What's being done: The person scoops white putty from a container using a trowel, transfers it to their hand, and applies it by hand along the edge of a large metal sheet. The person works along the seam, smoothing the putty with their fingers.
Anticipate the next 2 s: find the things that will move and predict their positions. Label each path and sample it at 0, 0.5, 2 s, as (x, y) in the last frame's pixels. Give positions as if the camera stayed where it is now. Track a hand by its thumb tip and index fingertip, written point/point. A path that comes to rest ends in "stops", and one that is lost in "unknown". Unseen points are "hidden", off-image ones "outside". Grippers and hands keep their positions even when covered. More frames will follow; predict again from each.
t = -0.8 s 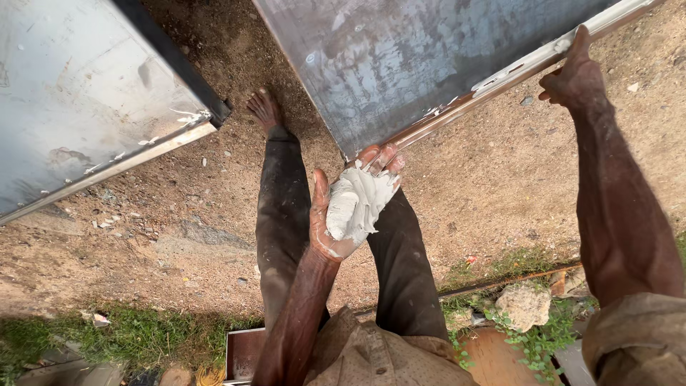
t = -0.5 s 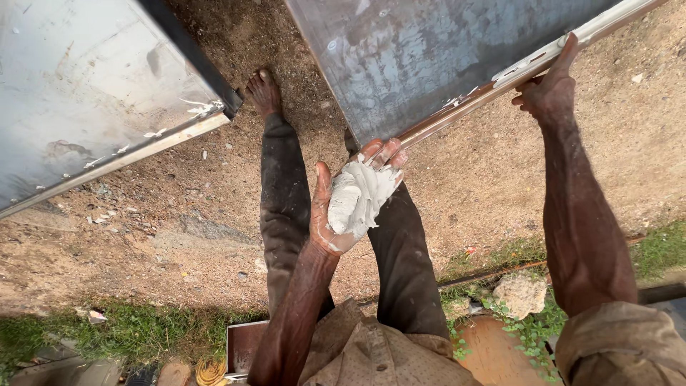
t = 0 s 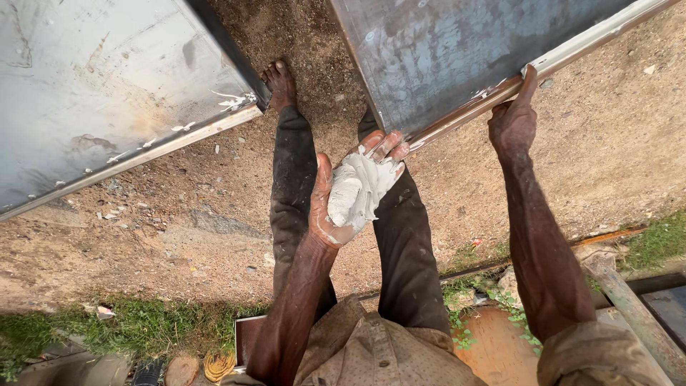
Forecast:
lump of white putty: (359, 189) (354, 167) (349, 178)
left hand: (316, 153)/(385, 136) (309, 128)/(379, 110) (305, 142)/(369, 126)
right hand: (501, 103)/(534, 64) (479, 129)/(503, 93) (597, 100)/(589, 69)

